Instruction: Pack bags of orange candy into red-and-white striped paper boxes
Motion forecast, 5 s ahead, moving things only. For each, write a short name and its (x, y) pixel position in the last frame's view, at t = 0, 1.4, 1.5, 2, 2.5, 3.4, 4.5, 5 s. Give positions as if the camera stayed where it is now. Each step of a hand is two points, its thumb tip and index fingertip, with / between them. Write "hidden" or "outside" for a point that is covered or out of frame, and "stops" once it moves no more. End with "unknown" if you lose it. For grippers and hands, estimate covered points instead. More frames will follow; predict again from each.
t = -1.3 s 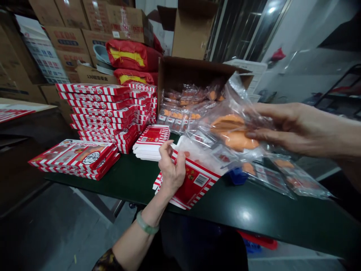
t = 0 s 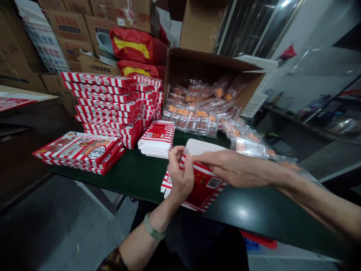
red-and-white striped paper box: (202, 183) (206, 181) (206, 183) (205, 184) (211, 183) (209, 187) stops
left hand: (188, 155)/(184, 149) (188, 159)/(189, 156) (188, 160)/(191, 159) (190, 159)/(194, 158) (197, 160)/(198, 160) (201, 164)/(203, 164) (201, 179)/(205, 173) (209, 185)/(209, 171)

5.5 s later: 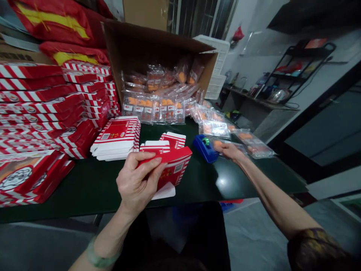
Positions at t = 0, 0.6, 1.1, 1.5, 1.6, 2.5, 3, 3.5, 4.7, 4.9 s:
red-and-white striped paper box: (168, 167) (170, 166) (168, 166) (181, 167) (180, 168) (182, 174) (188, 175) (143, 189) outside outside
red-and-white striped paper box: (155, 148) (155, 148) (155, 148) (155, 148) (155, 148) (155, 148) (155, 148) hidden (163, 164) (160, 159)
left hand: (163, 165)/(162, 161) (160, 164)/(161, 159) (157, 165)/(157, 160) (174, 175)/(173, 174) (176, 178)/(175, 177) (177, 187)/(179, 186) (181, 200)/(185, 201) outside (164, 197)/(163, 181) (156, 170)/(147, 154)
right hand: (216, 143)/(217, 146) (217, 149)/(215, 149) (210, 159)/(211, 162) (189, 172)/(190, 185) (186, 170)/(189, 183) (185, 169)/(179, 188) (184, 180)/(180, 178) unknown

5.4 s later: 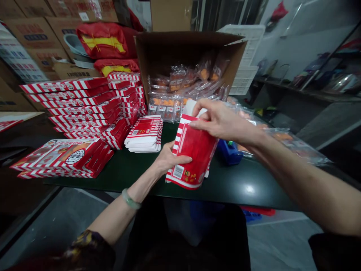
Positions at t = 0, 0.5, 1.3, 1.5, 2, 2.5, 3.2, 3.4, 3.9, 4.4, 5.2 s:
red-and-white striped paper box: (193, 151) (194, 144) (196, 157) (193, 158) (186, 152) (180, 152) (181, 153) (182, 153) (186, 153) stops
left hand: (191, 160)/(188, 147) (191, 148)/(187, 144) (188, 170)/(185, 160) (186, 165)/(180, 145) (161, 136)/(170, 138) (164, 133)/(159, 126) (170, 141)/(165, 142) (172, 144)/(168, 139) (171, 147)/(171, 142) (171, 148)/(170, 143) (167, 146)/(163, 131)
right hand: (193, 125)/(198, 117) (198, 150)/(202, 142) (206, 147)/(221, 129) (205, 150)/(213, 135) (195, 150)/(210, 132) (201, 136)/(204, 127) (190, 144)/(193, 142) (185, 152)/(187, 152) (178, 142)/(179, 139) (175, 148)/(178, 141) (179, 142)/(165, 138)

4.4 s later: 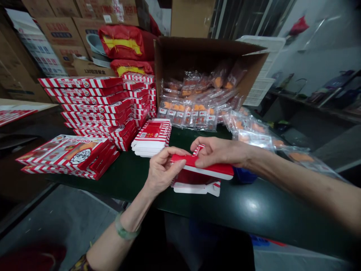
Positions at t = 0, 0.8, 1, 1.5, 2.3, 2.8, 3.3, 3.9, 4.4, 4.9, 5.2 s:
red-and-white striped paper box: (199, 170) (198, 171) (195, 170) (197, 169) (200, 170) (208, 172) (206, 170) (202, 170) (210, 172) (214, 175) (218, 174)
left hand: (185, 162)/(185, 156) (183, 159)/(179, 141) (183, 159)/(180, 144) (185, 152)/(184, 154) (188, 149)/(184, 151) (198, 164)/(203, 161) (198, 164)/(202, 161) (194, 163)/(193, 158) (206, 176)/(206, 175) (214, 185)/(220, 186) (216, 187)/(222, 190)
right hand: (192, 163)/(194, 154) (197, 157)/(179, 149) (199, 157)/(182, 148) (200, 156)/(187, 143) (223, 172)/(218, 161) (244, 156)/(243, 144) (250, 159)/(250, 160) (248, 174)/(245, 175) (227, 176)/(222, 190) (216, 166)/(219, 186) (215, 159)/(210, 187)

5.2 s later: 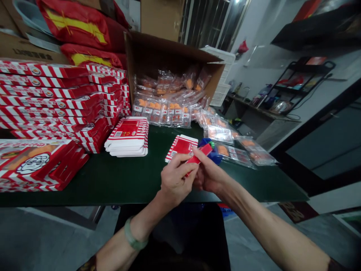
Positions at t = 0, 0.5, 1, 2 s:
red-and-white striped paper box: (196, 158) (181, 154) (168, 172) (173, 174)
left hand: (195, 168)/(199, 168) (182, 163)/(180, 163) (134, 161)/(136, 158) (164, 181)/(155, 174)
right hand: (192, 148)/(190, 170) (188, 150)/(184, 165) (186, 166)/(194, 163) (191, 165)/(191, 162)

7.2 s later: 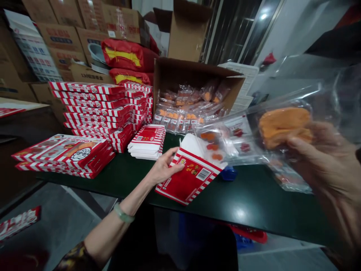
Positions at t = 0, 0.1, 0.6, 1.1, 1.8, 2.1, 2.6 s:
red-and-white striped paper box: (189, 173) (193, 173) (188, 171) (183, 171) (189, 180) stops
clear bag of orange candy: (259, 134) (259, 135) (220, 124) (210, 122) (190, 154) (187, 154) hidden
left hand: (185, 165)/(185, 150) (188, 165)/(187, 151) (180, 150)/(175, 142) (177, 147)/(176, 150) (178, 155)/(173, 151) (178, 155)/(173, 154) (179, 157)/(178, 154)
right hand: (284, 137)/(296, 125) (281, 134)/(285, 123) (241, 122)/(238, 113) (229, 114)/(222, 100) (197, 162)/(193, 161) (202, 168)/(196, 171) (187, 176)/(191, 173)

